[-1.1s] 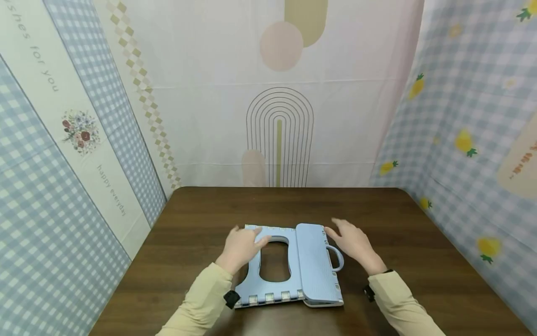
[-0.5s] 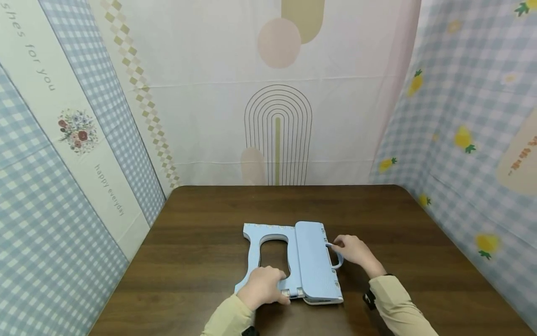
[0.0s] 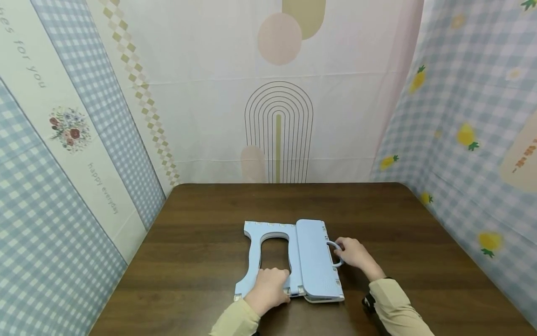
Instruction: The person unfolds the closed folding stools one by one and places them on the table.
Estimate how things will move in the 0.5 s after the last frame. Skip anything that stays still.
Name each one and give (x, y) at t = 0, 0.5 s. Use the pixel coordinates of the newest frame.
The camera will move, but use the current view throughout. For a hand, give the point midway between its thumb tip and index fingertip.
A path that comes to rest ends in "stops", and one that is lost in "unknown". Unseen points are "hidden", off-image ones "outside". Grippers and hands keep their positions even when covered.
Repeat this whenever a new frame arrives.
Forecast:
right hand: (336, 250) (341, 229)

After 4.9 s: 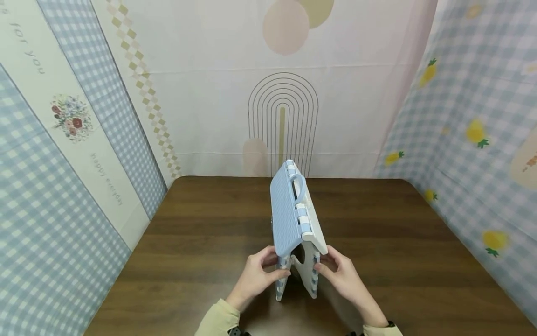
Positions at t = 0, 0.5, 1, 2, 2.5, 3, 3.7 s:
blue and white folding stool: (296, 229) (293, 229) (296, 226) (300, 228) (297, 233) (299, 230) (312, 229)
left hand: (290, 261) (279, 259) (278, 255) (289, 185) (295, 195) unknown
right hand: (315, 256) (317, 253) (323, 247) (311, 181) (306, 190) (310, 191) (322, 194)

